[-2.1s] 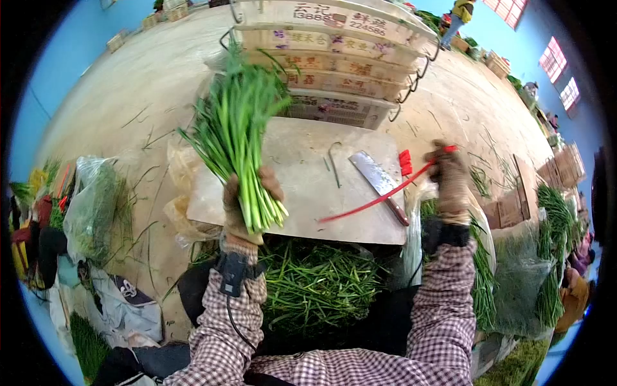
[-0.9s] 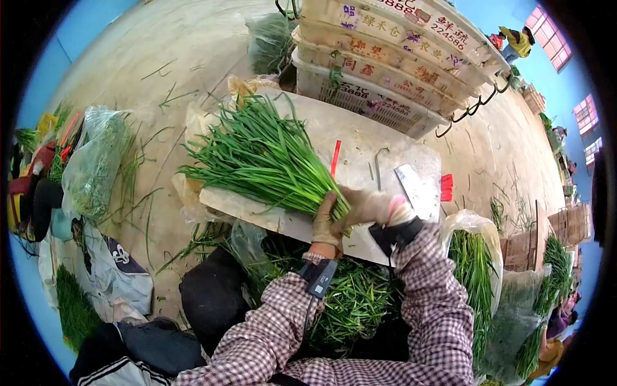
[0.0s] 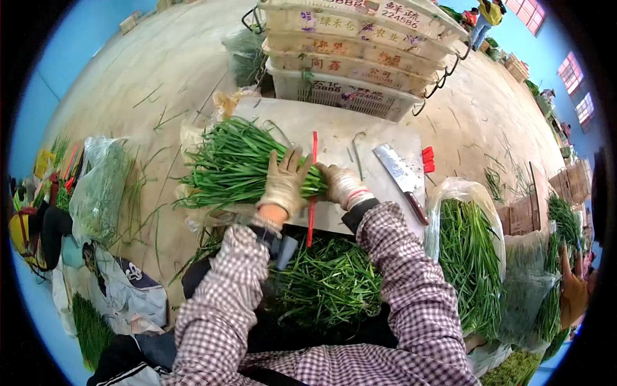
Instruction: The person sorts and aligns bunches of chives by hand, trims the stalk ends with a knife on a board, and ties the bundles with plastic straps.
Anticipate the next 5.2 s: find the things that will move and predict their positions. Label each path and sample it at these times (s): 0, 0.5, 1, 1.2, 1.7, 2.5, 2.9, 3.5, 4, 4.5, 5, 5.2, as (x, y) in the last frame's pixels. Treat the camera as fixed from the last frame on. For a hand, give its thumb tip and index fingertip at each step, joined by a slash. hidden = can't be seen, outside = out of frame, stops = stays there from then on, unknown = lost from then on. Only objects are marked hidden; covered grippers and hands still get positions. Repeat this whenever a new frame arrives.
bunch of green chives: (251, 169) (254, 165) (256, 166) (253, 166) (254, 168) (263, 165) stops
left hand: (306, 202)/(307, 156) (298, 186)/(307, 162) (298, 186)/(303, 161) (294, 186)/(304, 161) (296, 190)/(305, 153) (298, 210)/(314, 157) (413, 260)/(415, 243) (441, 313)/(435, 305) (426, 267)/(423, 261) (372, 259)/(370, 256) (384, 262)/(378, 258) (388, 258)/(382, 254)
right hand: (323, 195)/(319, 166) (354, 172)/(354, 161) (331, 258)/(328, 247) (327, 189)/(332, 178) (399, 208)/(398, 203) (456, 298)/(461, 286) (501, 271)/(502, 254) (481, 246)/(466, 225) (480, 224)/(486, 217) (476, 205)/(484, 208) (463, 216)/(475, 202) (475, 213)/(482, 201)

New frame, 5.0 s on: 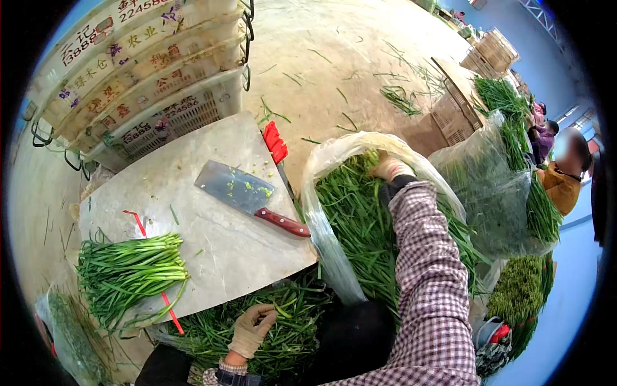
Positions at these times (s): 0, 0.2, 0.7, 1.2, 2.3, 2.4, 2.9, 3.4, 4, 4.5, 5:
bunch of green chives: hidden (390, 196) (424, 201) (422, 217) (499, 318) (478, 349) hidden (227, 303) (228, 315) (273, 274) (168, 264)
left hand: (275, 316)/(271, 307) (273, 314)/(270, 304) (384, 225)/(379, 207) (422, 204)/(413, 190) (475, 371)/(460, 283) (467, 385)/(425, 325) (102, 328)/(91, 309) (225, 340)/(257, 323) (235, 345)/(256, 329) (282, 376)/(245, 337) (252, 375)/(163, 294)
right hand: (368, 175)/(377, 146) (381, 167)/(384, 144) (424, 166)/(423, 143) (416, 191)/(412, 167) (467, 356)/(506, 268) (433, 378)/(482, 311) outside (270, 380)/outside (284, 316)/(292, 289) (243, 328)/(252, 307) (181, 324)/(164, 278)

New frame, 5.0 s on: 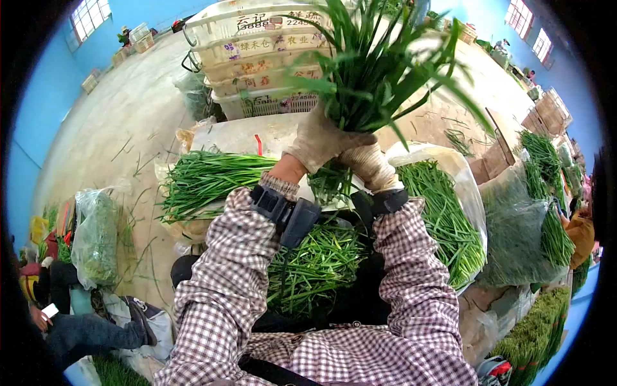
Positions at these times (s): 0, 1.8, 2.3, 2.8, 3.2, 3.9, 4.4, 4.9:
bunch of green chives: (362, 101) (141, 188) (148, 182) (166, 204) (161, 239) (168, 269) (166, 278) (160, 301)
left hand: (369, 140)/(358, 105) (75, 167)/(82, 170) (73, 186)/(79, 185) (90, 203)/(96, 203) (102, 248)/(110, 244) (123, 281)/(131, 275) (118, 286)/(123, 285) (109, 306)/(108, 301)
right hand: (327, 146)/(328, 129) (255, 229)/(263, 206) (265, 243)/(273, 215) (288, 218)/(279, 218) (306, 268)/(305, 225) (222, 280)/(222, 254) (228, 254)/(228, 247) (235, 311)/(223, 273)

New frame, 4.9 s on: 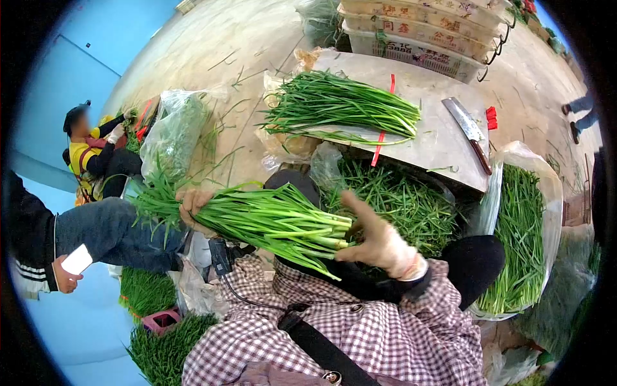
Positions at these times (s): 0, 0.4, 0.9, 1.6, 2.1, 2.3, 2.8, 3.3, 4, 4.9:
bunch of green chives: (246, 214) (220, 224) (202, 238) (227, 227) (234, 229) (233, 228) (233, 224) (223, 205) (249, 198) (237, 204)
left hand: (178, 207)/(178, 201) (169, 239)/(164, 227) (174, 263)/(166, 254) (155, 217)/(153, 210) (156, 216)/(154, 213) (156, 217)/(155, 215) (165, 218)/(164, 219) (170, 189)/(169, 183) (191, 190)/(200, 189) (176, 174)/(175, 167)
right hand: (342, 249)/(346, 203) (368, 200)/(366, 195) (301, 207)/(281, 194) (313, 239)/(314, 212) (398, 222)/(398, 220) (398, 234)/(399, 210) (380, 231)/(377, 230) (313, 236)/(308, 220) (339, 224)/(339, 195) (527, 134)/(526, 123)

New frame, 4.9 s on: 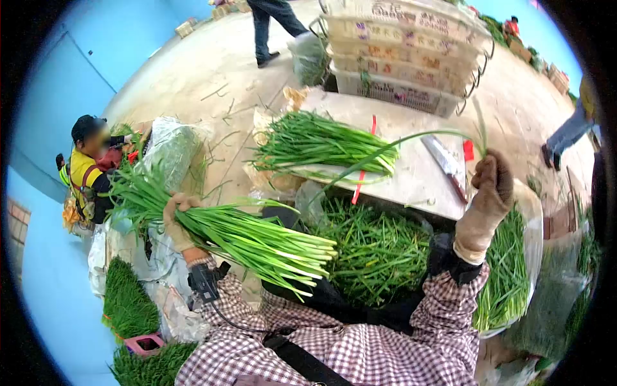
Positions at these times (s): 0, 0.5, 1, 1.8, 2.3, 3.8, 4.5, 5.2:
bunch of green chives: (227, 232) (230, 219) (229, 210) (219, 189) (250, 177) (445, 135) (424, 150) (425, 149)
left hand: (172, 199)/(171, 192) (187, 187)/(195, 182) (164, 178)/(166, 178) (170, 172)/(174, 171) (176, 118)/(180, 107) (430, 179)/(437, 171) (429, 183)/(433, 188) (434, 193)/(425, 194)
right hand: (488, 161)/(487, 151) (392, 135)/(400, 118) (366, 261)/(367, 238) (401, 266)/(401, 244) (417, 204)/(420, 196) (443, 123)/(439, 124) (442, 190)/(440, 192) (432, 167)/(435, 167)

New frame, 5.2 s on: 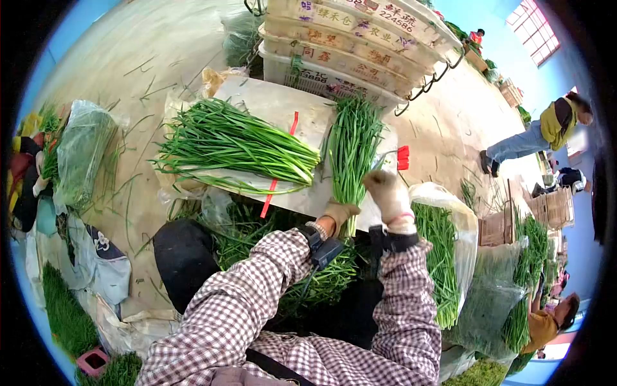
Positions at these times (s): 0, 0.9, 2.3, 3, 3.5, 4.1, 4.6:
bunch of green chives: (353, 156) (354, 146) (357, 170) (261, 65) (219, 134) (247, 136) (253, 138)
left hand: (359, 207)/(348, 205) (355, 212)/(350, 199) (371, 219)/(363, 230) (239, 49)/(281, 47) (158, 133)/(142, 127) (275, 142)/(281, 133) (271, 180)/(282, 134)
right hand: (359, 185)/(362, 184) (342, 150)/(338, 157) (342, 242)/(362, 224) (340, 186)/(349, 135) (295, 159)/(290, 134) (324, 149)/(325, 125) (331, 194)/(327, 189)

